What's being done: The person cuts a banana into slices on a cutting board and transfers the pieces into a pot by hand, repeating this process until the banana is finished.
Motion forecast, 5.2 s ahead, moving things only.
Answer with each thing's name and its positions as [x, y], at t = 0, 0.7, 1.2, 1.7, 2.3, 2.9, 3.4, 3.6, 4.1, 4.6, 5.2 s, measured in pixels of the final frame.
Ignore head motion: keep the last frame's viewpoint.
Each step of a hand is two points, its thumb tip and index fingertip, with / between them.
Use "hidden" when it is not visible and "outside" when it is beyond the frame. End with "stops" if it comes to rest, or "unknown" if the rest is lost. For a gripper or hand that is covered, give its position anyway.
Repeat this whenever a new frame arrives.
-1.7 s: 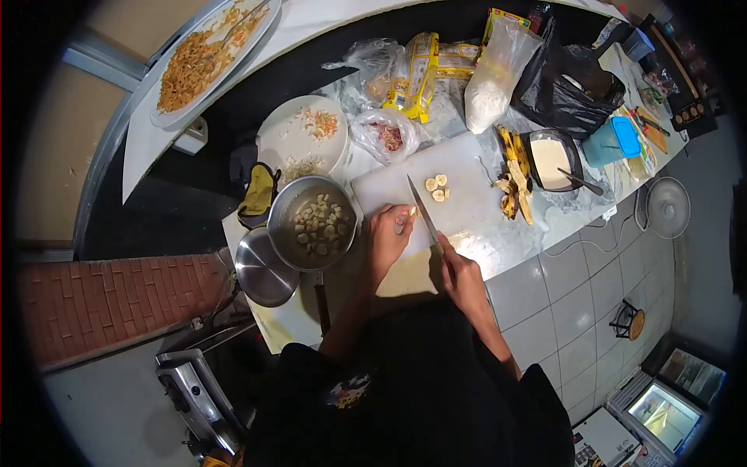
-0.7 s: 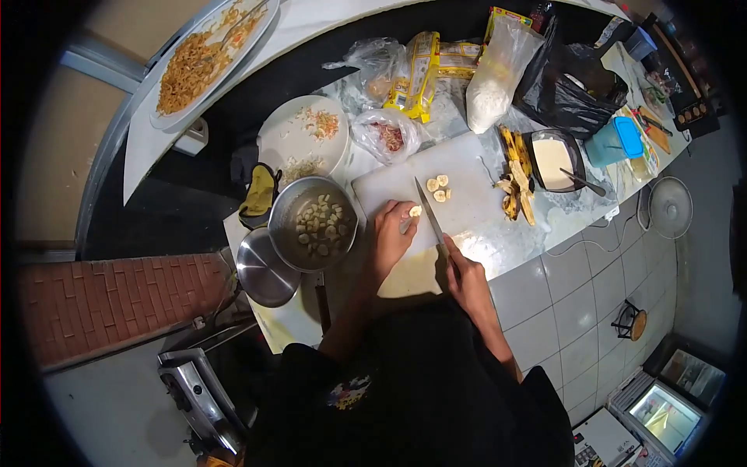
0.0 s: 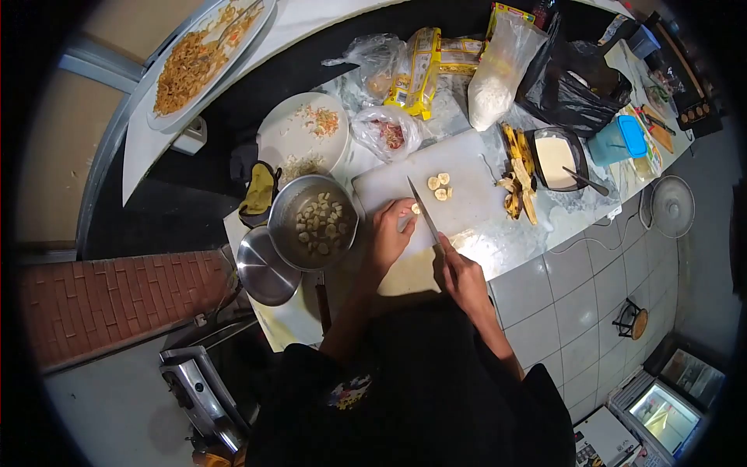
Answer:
large kitchen knife: [432, 229] [431, 232] [442, 230] [437, 238] [384, 243] [465, 211] [469, 223] [463, 223] [434, 227] [427, 231] [426, 231]
round banana slice: [416, 209] [415, 209] [417, 208] [416, 206] [339, 209] hidden hidden hidden hidden hidden hidden
round banana slice: [433, 182] [433, 182] [433, 182] [433, 182] [433, 182] [433, 182] [433, 183] [431, 184] [410, 208] stops
left hand: [415, 219]/[415, 201] [415, 219]/[411, 196] [416, 217]/[406, 196] [414, 216]/[408, 194] [346, 213]/[340, 200] [371, 220]/[364, 199] [432, 196]/[435, 176] [428, 193]/[428, 175] [411, 218]/[407, 203] stops
right hand: [446, 267]/[444, 233] [447, 269]/[441, 236] [456, 257]/[453, 232] [452, 260]/[445, 239] [407, 260]/[393, 237] [475, 237]/[472, 211] [479, 254]/[480, 230] [474, 255]/[474, 231] [452, 262]/[447, 234] [448, 268]/[438, 235] [445, 271]/[438, 237]

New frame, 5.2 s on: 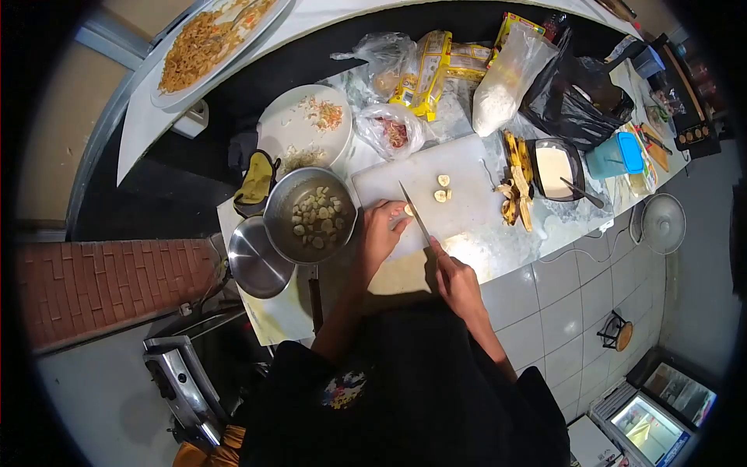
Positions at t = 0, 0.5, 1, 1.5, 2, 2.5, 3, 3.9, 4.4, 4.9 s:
large kitchen knife: [424, 231] [422, 233] [440, 229] [433, 231] [426, 232] [426, 232] [433, 231] [422, 230] [473, 224] [465, 230]
round banana slice: [409, 210] [409, 209] [410, 210] [410, 207] [409, 207] [410, 207] [410, 207] [341, 198] hidden hidden
left hand: [410, 220]/[406, 205] [409, 221]/[405, 206] [414, 225]/[408, 204] [408, 217]/[405, 194] [410, 217]/[405, 194] [410, 217]/[405, 195] [409, 218]/[404, 192] [349, 209]/[344, 188] [413, 210]/[412, 185] [433, 207]/[437, 183]
right hand: [440, 272]/[435, 238] [436, 275]/[432, 239] [452, 262]/[450, 232] [448, 267]/[445, 236] [441, 272]/[437, 240] [440, 270]/[436, 236] [447, 268]/[444, 238] [439, 259]/[435, 234] [476, 248]/[481, 224] [469, 258]/[474, 234]

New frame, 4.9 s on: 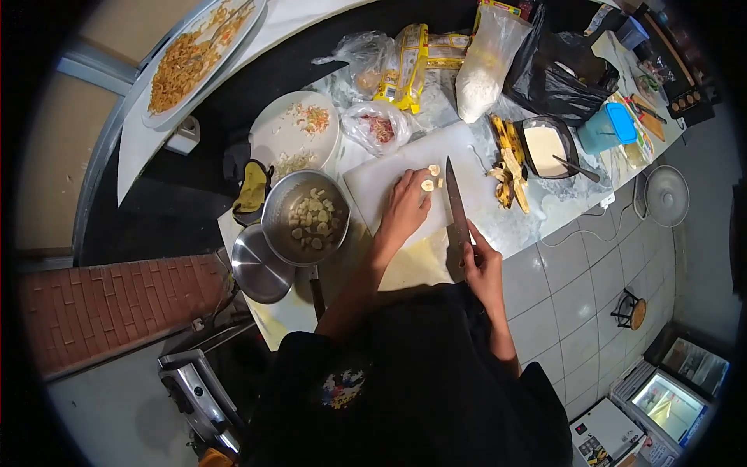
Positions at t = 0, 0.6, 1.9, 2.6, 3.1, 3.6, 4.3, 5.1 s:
large kitchen knife: [460, 217] [427, 221] [431, 227] [439, 231] [448, 224] stops
round banana slice: [427, 184] [405, 194] [405, 196] [408, 193] [408, 187] [410, 193] stops
left hand: [426, 197]/[427, 173] [407, 208]/[392, 183] [412, 210]/[400, 182] [412, 202]/[404, 183] [407, 197]/[406, 185] [411, 200]/[419, 187] [413, 203]/[419, 187] [408, 203]/[407, 184]
right hand: [466, 245]/[469, 221] [445, 258]/[437, 225] [445, 255]/[441, 228] [456, 253]/[445, 227] [460, 247]/[454, 223] [462, 245]/[457, 223] [461, 245]/[456, 222] [455, 245]/[452, 221]

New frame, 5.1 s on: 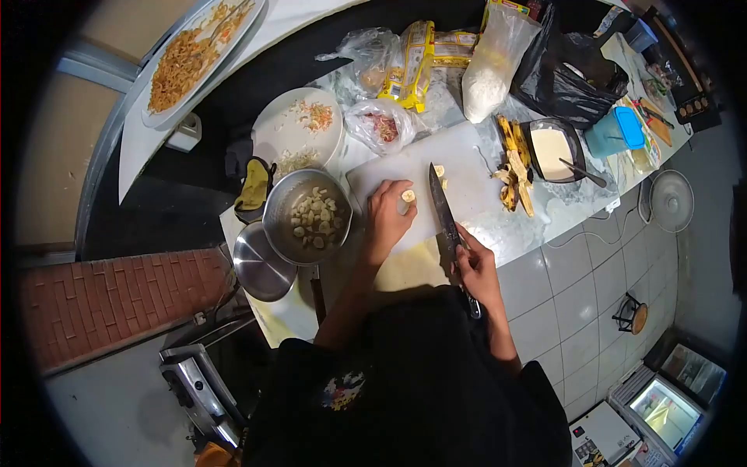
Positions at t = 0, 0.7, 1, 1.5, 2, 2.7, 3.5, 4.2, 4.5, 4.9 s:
large kitchen knife: [449, 226] [431, 225] [432, 225] [430, 223] [429, 226] [434, 224] [407, 224] [383, 228] [443, 203] [481, 215]
round banana slice: [409, 195] [410, 197] [410, 196] [410, 196] [412, 196] [410, 198] [350, 199] hidden hidden hidden
left hand: [411, 203]/[410, 184] [410, 207]/[403, 181] [411, 207]/[402, 180] [411, 207]/[403, 179] [411, 207]/[403, 181] [412, 207]/[405, 179] [356, 206]/[352, 194] [311, 206]/[318, 197] [320, 196]/[321, 182] [434, 187]/[435, 163]
right hand: [457, 248]/[455, 224] [448, 266]/[442, 230] [450, 264]/[443, 228] [448, 264]/[441, 229] [446, 265]/[439, 231] [452, 262]/[446, 228] [429, 256]/[422, 226] [404, 249]/[389, 222] [457, 229]/[452, 203] [487, 244]/[491, 218]

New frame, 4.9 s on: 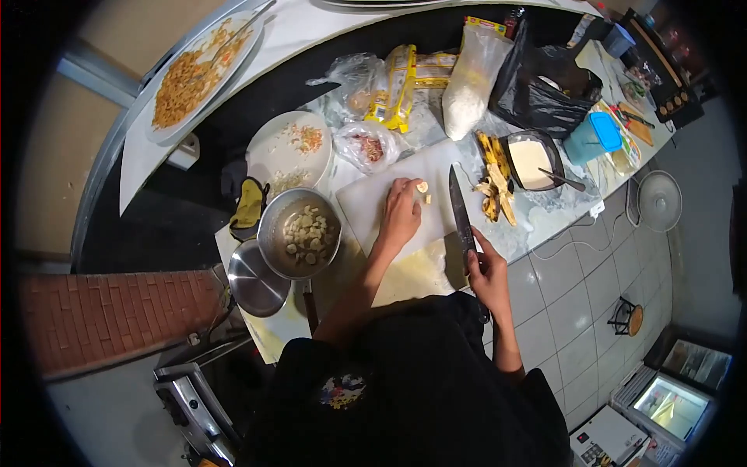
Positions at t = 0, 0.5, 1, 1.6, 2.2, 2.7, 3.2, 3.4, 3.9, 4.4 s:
large kitchen knife: [463, 225] [449, 230] [414, 238] [415, 238] [415, 237] [416, 239] [422, 244] [430, 241] [438, 234] [442, 234]
round banana slice: [421, 186] [410, 195] [396, 215] [398, 216] [399, 215] [396, 217] [395, 209] [398, 206] [404, 216] [414, 214]
left hand: [419, 203]/[418, 179] [409, 202]/[410, 189] [395, 224]/[392, 206] [397, 224]/[395, 211] [397, 223]/[395, 212] [399, 224]/[392, 204] [400, 223]/[390, 189] [397, 218]/[393, 197] [408, 218]/[406, 203] [414, 211]/[415, 210]
right hand: [471, 253]/[473, 228] [458, 261]/[459, 235] [435, 276]/[427, 242] [433, 275]/[425, 240] [434, 276]/[424, 241] [434, 278]/[427, 243] [435, 271]/[430, 246] [440, 263]/[437, 238] [448, 260]/[448, 234] [452, 260]/[453, 234]

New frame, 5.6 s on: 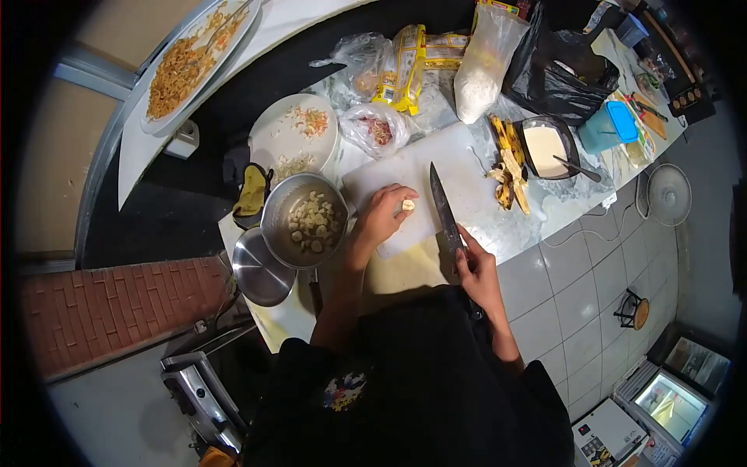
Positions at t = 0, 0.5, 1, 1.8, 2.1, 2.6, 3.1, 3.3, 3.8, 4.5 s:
large kitchen knife: [449, 225] [427, 226] [422, 226] [422, 225] [415, 224] [353, 244] [408, 211] [459, 197] [475, 222] [437, 216]
round banana slice: [407, 204] [403, 200] [402, 201] [400, 200] [374, 203] hidden hidden hidden hidden hidden
small banana end piece: [439, 184] [439, 184] [439, 184] [439, 184] [439, 184] [439, 184] [439, 184] [439, 184] [434, 185] [416, 185]
left hand: [409, 213]/[414, 196] [405, 210]/[398, 194] [401, 209]/[399, 197] [403, 210]/[396, 199] [380, 213]/[372, 199] [297, 215]/[307, 202] [305, 209]/[306, 198] [333, 196]/[333, 183] [438, 193]/[438, 179] [416, 196]/[413, 181]
right hand: [458, 250]/[458, 223] [446, 266]/[438, 230] [444, 266]/[432, 231] [447, 268]/[437, 233] [443, 259]/[429, 226] [378, 259]/[359, 236] [428, 234]/[413, 204] [471, 223]/[466, 194] [482, 254]/[485, 227] [448, 261]/[446, 221]

